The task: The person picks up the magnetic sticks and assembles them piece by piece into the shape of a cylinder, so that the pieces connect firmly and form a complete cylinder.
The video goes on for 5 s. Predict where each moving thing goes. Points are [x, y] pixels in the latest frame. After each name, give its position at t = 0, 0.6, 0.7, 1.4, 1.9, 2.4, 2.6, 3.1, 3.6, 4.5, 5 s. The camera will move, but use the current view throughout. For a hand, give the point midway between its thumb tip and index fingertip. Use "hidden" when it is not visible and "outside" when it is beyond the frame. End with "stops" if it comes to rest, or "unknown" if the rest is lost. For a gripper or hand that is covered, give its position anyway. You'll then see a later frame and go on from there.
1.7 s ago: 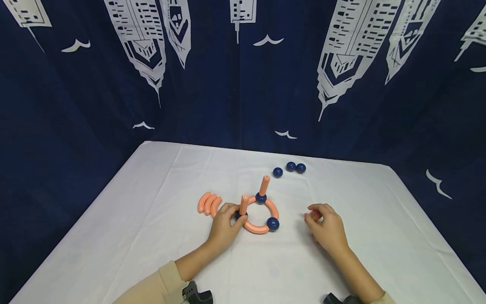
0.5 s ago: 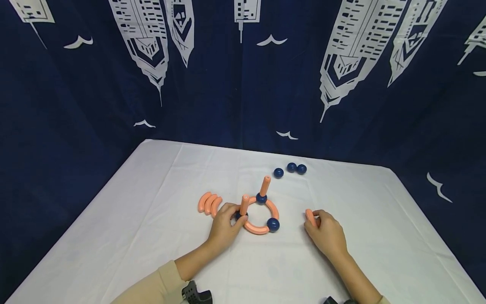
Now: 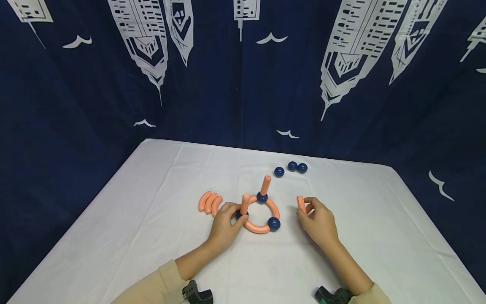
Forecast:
straight peach magnetic stick: [302, 206] [291, 199] [290, 200] [283, 205] [280, 208] [279, 209] [278, 210] [278, 211] [278, 214] [278, 214] [273, 216]
left hand: [252, 212] [251, 212] [251, 212] [251, 212] [252, 212] [251, 212] [252, 212] [252, 212] [252, 212] [253, 210] [257, 202]
right hand: [305, 206] [295, 197] [294, 195] [289, 201] [285, 204] [281, 210] [279, 216] [278, 221] [278, 222] [276, 224] [273, 228]

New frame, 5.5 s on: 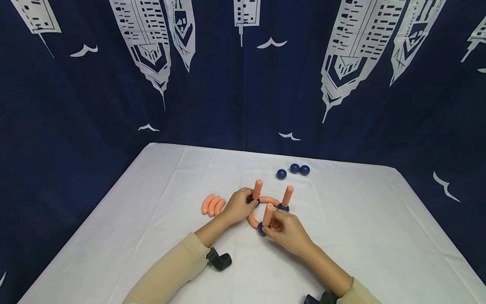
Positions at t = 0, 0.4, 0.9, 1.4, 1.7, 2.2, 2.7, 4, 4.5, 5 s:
left hand: [263, 198] [261, 198] [254, 204] [265, 218] [270, 222] [274, 225] stops
right hand: [271, 227] [270, 226] [270, 226] [271, 226] [283, 219] [306, 206] [317, 189] [313, 168] stops

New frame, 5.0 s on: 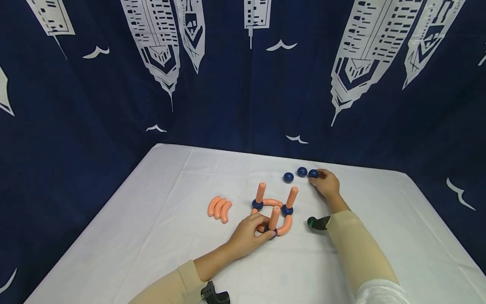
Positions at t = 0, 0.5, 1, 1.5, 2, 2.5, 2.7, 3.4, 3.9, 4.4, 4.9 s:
blue magnetic ball: [314, 174] [318, 174] [322, 174] [316, 178] [309, 183] [292, 195] [284, 199] [278, 203] stops
right hand: [319, 175] [323, 176] [326, 176] [320, 178] [311, 184] [296, 197] [288, 201] [283, 205] [282, 207] [290, 221] [294, 206]

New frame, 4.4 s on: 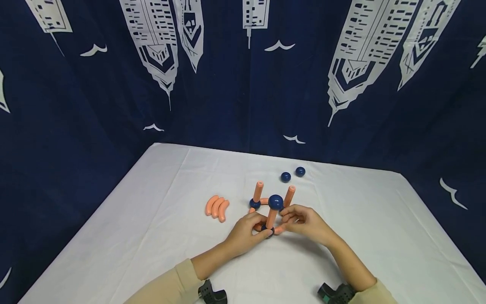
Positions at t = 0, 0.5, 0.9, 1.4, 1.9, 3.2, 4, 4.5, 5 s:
straight peach magnetic stick: [271, 218] [272, 218] [270, 218] [265, 213] [260, 206] [255, 195] stops
blue magnetic ball: [276, 203] [275, 203] [274, 203] [269, 197] [264, 191] [258, 181] stops
left hand: [277, 228] [277, 228] [276, 229] [271, 223] [265, 214] [261, 204] stops
right hand: [287, 220] [291, 205] [285, 207] [287, 210] [289, 218] [282, 224] [301, 193] [309, 173] [305, 171]

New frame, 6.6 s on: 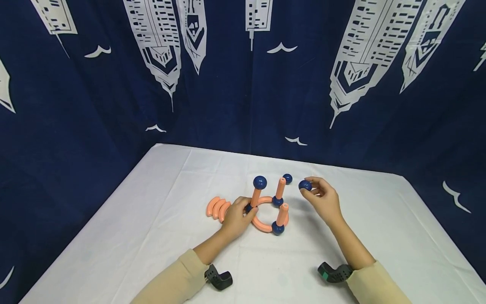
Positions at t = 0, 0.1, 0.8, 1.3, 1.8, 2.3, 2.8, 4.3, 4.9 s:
straight peach magnetic stick: [256, 197] [256, 197] [256, 197] [256, 198] [256, 197] [256, 197] [256, 197] [262, 187] [261, 186]
blue magnetic ball: [260, 182] [260, 182] [260, 183] [260, 183] [260, 183] [260, 183] [260, 183] [264, 174] [263, 172]
blue magnetic ball: [305, 186] [305, 187] [291, 198] [286, 203] [285, 204] [286, 204] [286, 204] [268, 202] [271, 201]
left hand: [262, 205] [262, 205] [262, 206] [262, 205] [262, 205] [262, 205] [262, 203] [268, 196] [268, 195]
right hand: [308, 184] [307, 185] [294, 197] [289, 202] [285, 213] [281, 226] [281, 226] [269, 225] [269, 224]

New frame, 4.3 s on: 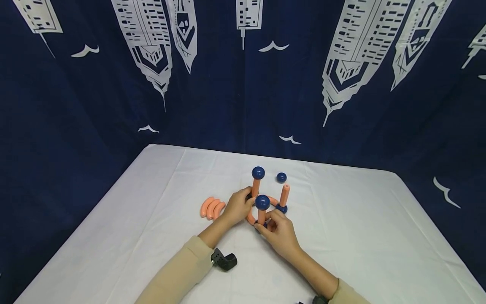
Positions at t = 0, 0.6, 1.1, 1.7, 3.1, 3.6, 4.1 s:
left hand: [262, 196] [263, 195] [262, 195] [262, 195] [232, 207] [227, 210] [229, 211]

